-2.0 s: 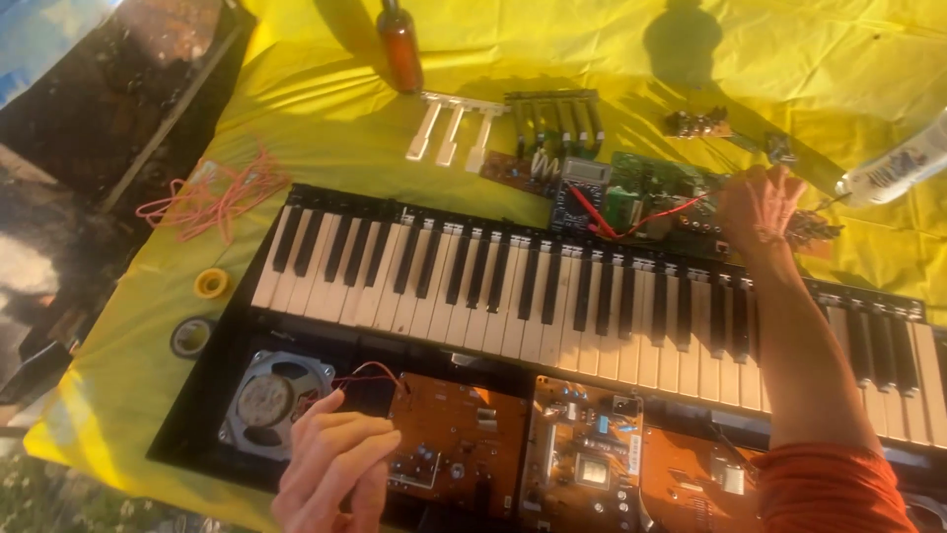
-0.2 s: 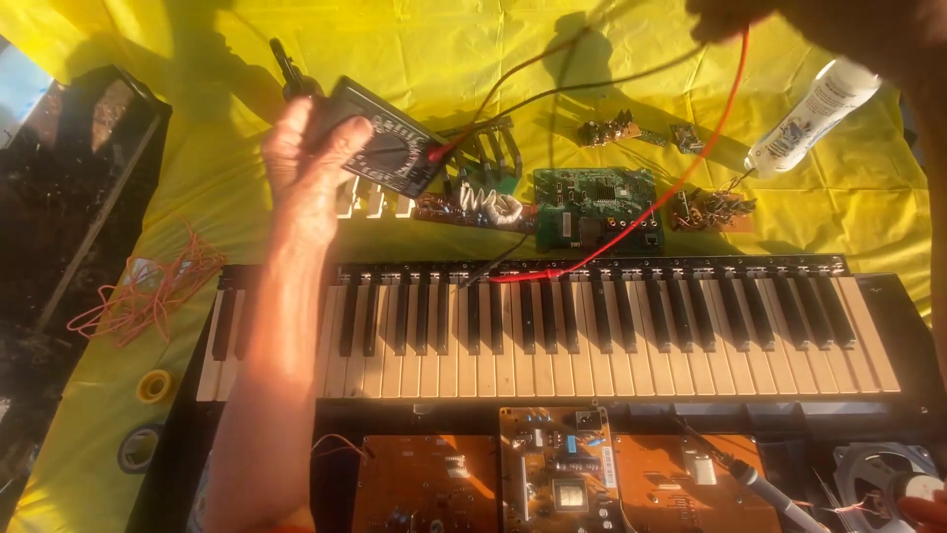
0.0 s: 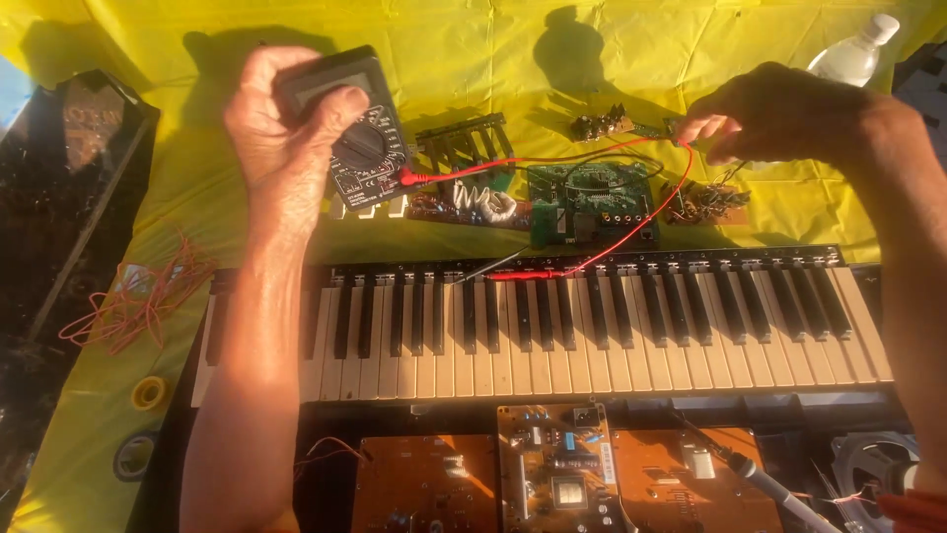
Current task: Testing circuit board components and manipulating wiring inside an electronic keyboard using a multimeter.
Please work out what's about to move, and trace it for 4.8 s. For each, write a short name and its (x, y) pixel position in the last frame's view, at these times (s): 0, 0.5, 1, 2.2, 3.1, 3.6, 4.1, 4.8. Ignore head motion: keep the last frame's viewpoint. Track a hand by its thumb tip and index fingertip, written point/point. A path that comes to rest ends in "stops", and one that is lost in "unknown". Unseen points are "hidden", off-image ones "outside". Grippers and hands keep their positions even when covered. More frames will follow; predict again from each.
black digital multimeter: (352, 130) (444, 132) (482, 172) (492, 221) (500, 208) (501, 218) stops
red test probe with lead: (530, 275) (525, 273) (581, 273) (640, 400) (526, 482) (560, 480) (567, 499) outside
black test probe with lead: (485, 269) (452, 299) hidden (538, 399) hidden hidden (573, 505) outside
left hand: (345, 89)/(314, 64) (438, 116)/(384, 42) (546, 261)/(550, 256) (576, 317)/(583, 299) (454, 419)/(544, 425) unknown
right hand: (707, 148)/(676, 138) (457, 145)/(458, 117) (482, 162)/(493, 155) (567, 301)/(577, 217) (508, 206)/(511, 165) (559, 378)/(542, 371) (612, 333)/(602, 335) (577, 195)/(564, 200)

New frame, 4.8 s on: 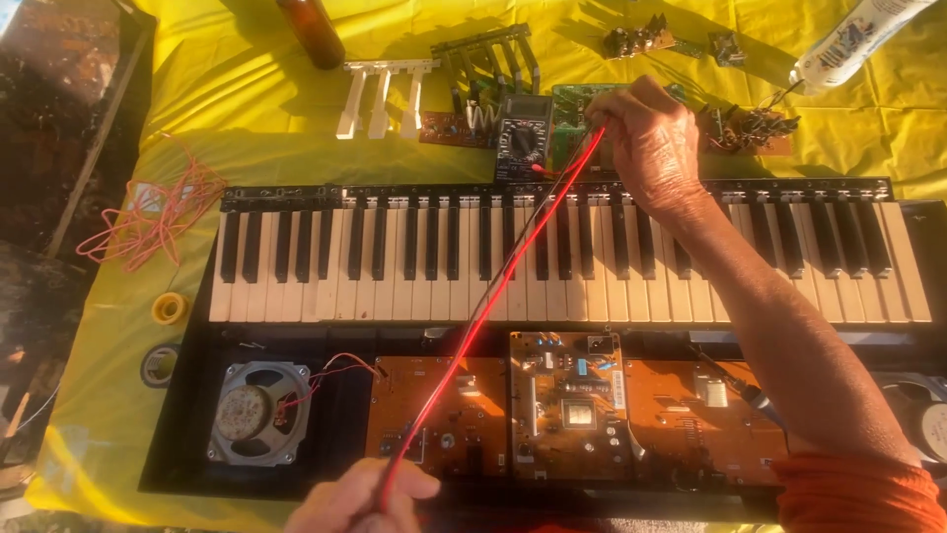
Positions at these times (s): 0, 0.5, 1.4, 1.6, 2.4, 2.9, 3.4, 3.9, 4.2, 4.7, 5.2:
red test probe with lead: (388, 481) (481, 453) (467, 468) (509, 438) (471, 440) (654, 330) (536, 345) (541, 332) (563, 319) (449, 369) (430, 406)
black test probe with lead: (382, 486) (397, 475) (429, 452) (421, 450) (388, 439) (255, 393) (272, 320) (327, 308) (269, 331) (242, 376) (258, 401)
left hand: (429, 515)/(447, 504) (433, 493)/(447, 486) (478, 437)/(498, 346) (518, 456)/(511, 341) (399, 466)/(425, 435) (258, 400)/(260, 377) (301, 320)/(311, 304) (333, 305)/(346, 306) (294, 323)/(303, 330) (271, 366)/(276, 366) (281, 393)/(283, 391)
right hand: (607, 107)/(592, 112) (497, 113)/(539, 56) (495, 238)/(518, 160) (487, 421)/(498, 385) (484, 441)/(478, 412) (631, 333)/(656, 318) (524, 352)/(532, 336) (523, 331)/(516, 330) (561, 309)/(550, 319) (473, 366)/(458, 364) (434, 419)/(417, 393)

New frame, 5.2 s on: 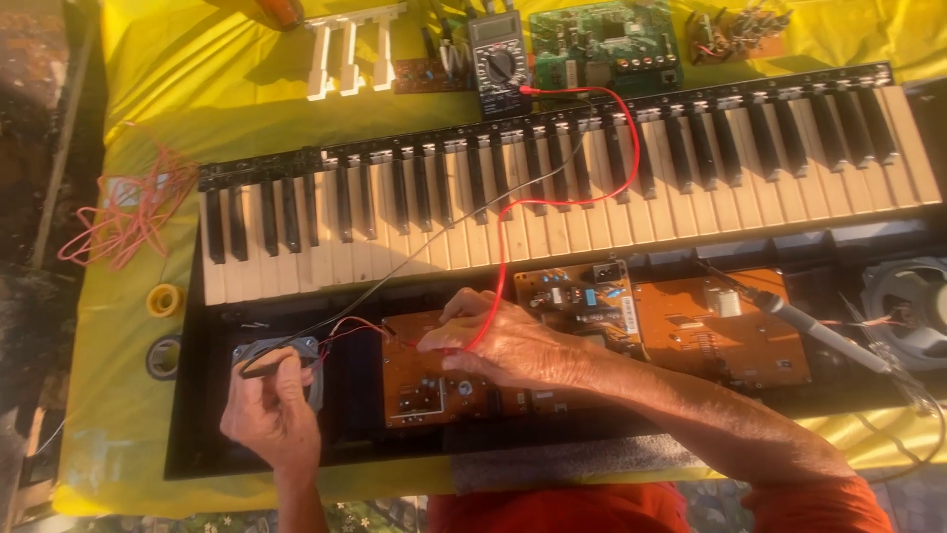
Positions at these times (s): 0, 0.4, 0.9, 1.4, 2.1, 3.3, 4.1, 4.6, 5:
red test probe with lead: (441, 349) (464, 283) (420, 341) (431, 344) (432, 343) (433, 343) (436, 346) stops
black test probe with lead: (266, 367) (277, 365) (281, 357) (286, 355) (276, 357) (273, 357) (286, 358) stops
left hand: (288, 357)/(290, 355) (290, 352)/(290, 348) (299, 345)/(301, 345) (300, 348)/(300, 349) (293, 347)/(297, 350) (283, 350)/(288, 358) (294, 344)/(297, 367) (296, 341)/(296, 368) (300, 340)/(303, 365)
right hand: (446, 360)/(426, 340) (478, 291)/(457, 288) (429, 361)/(416, 348) (434, 359)/(416, 340) (435, 357)/(422, 339) (437, 351)/(421, 335) (439, 361)/(428, 343) stops

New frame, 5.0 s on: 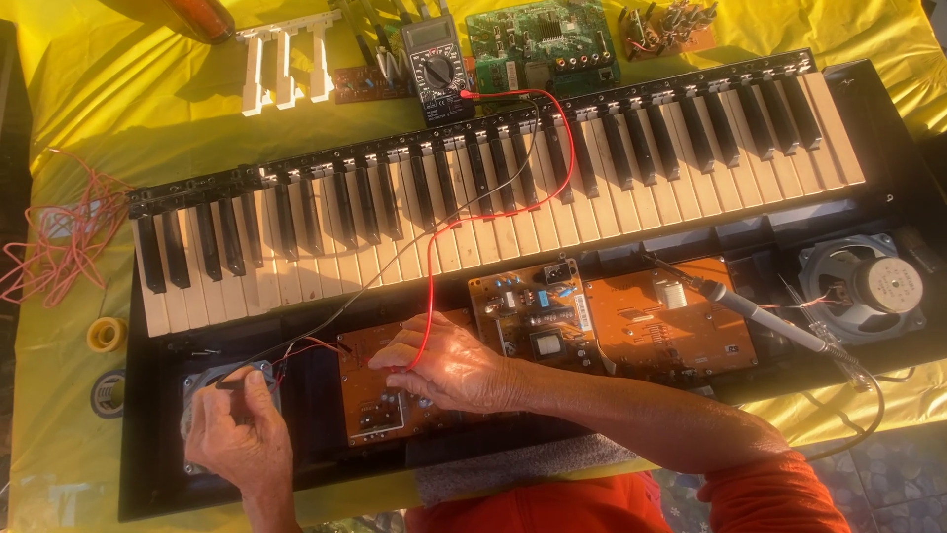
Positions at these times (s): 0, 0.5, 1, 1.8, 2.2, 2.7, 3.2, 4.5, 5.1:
black test probe with lead: (237, 383) (232, 385) (224, 389) (227, 384) (224, 386) (222, 388) (224, 392) (202, 401) (204, 417)
left hand: (246, 369)/(251, 395) (243, 369)/(251, 403) (240, 371)/(246, 409) (239, 368)/(248, 406) (239, 369)/(246, 406) (236, 375)/(244, 402) (237, 377)/(242, 391) (216, 393)/(223, 412) (219, 408)/(224, 411)

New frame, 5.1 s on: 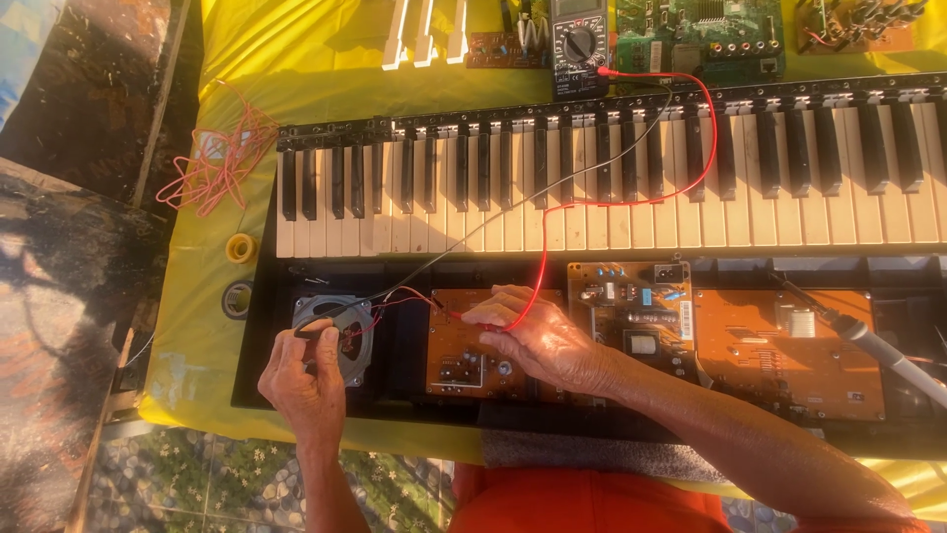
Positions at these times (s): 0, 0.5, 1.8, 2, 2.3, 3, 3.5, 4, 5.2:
red test probe with lead: (484, 326) (484, 327) (483, 319) (503, 301) (495, 312) (515, 295) (599, 231) (604, 237) (645, 142)
black test probe with lead: (315, 332) (319, 329) (322, 327) (333, 342) (437, 339) (513, 325) (585, 247) (587, 247) (603, 69)
left hand: (328, 327)/(331, 331) (333, 330)/(330, 327) (334, 328)/(333, 332) (357, 341)/(354, 348) (451, 351)/(447, 349) (505, 338)/(482, 336) (356, 325)/(351, 321) (365, 321)/(368, 318) (354, 315)/(362, 316)
right hand: (482, 336)/(468, 320) (480, 336)/(469, 320) (482, 328)/(466, 312) (493, 312)/(484, 307) (488, 308)/(495, 307) (506, 297)/(506, 307) (581, 189)/(608, 219) (603, 239)/(683, 224) outside/(692, 20)

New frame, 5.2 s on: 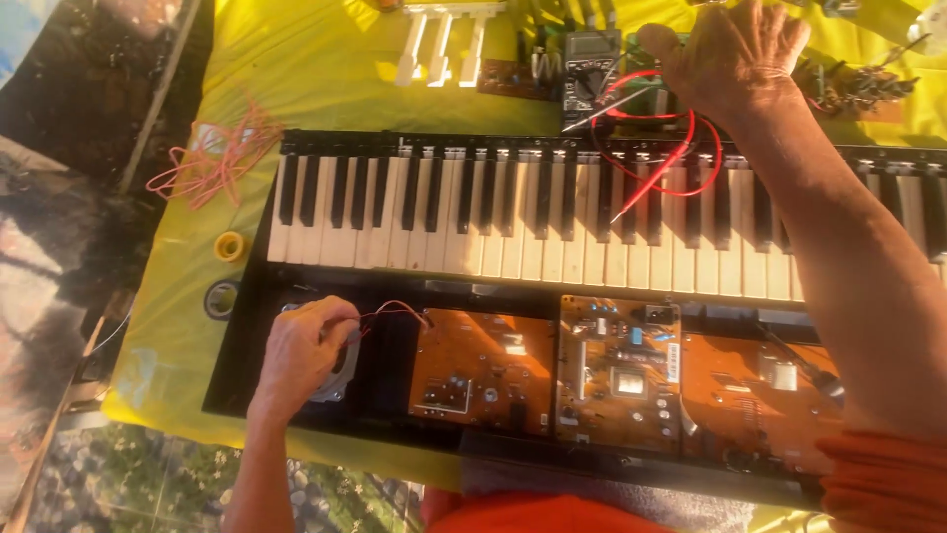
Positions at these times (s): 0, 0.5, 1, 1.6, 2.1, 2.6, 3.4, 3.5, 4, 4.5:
thin red speaker wire: (389, 312) (397, 316) (394, 319) (391, 334) (379, 322) (343, 284) (341, 332) (342, 340) hidden hidden
left hand: (348, 322)/(356, 323) (362, 324)/(364, 327) (365, 328)/(364, 331) (362, 326)/(363, 327) (359, 327)/(357, 327) (338, 333)/(336, 334) (326, 352)/(326, 350) (329, 357)/(325, 354) (328, 359)/(321, 361) (333, 367)/(327, 358)
right hand: (631, 35)/(705, 69) (440, 327)/(447, 316) (436, 323)/(439, 323) (426, 324)/(428, 333) (401, 315)/(409, 318) (357, 257)/(366, 252) (326, 280)/(334, 283) (319, 278)/(317, 276) (330, 333)/(325, 326) (329, 350)/(324, 338)

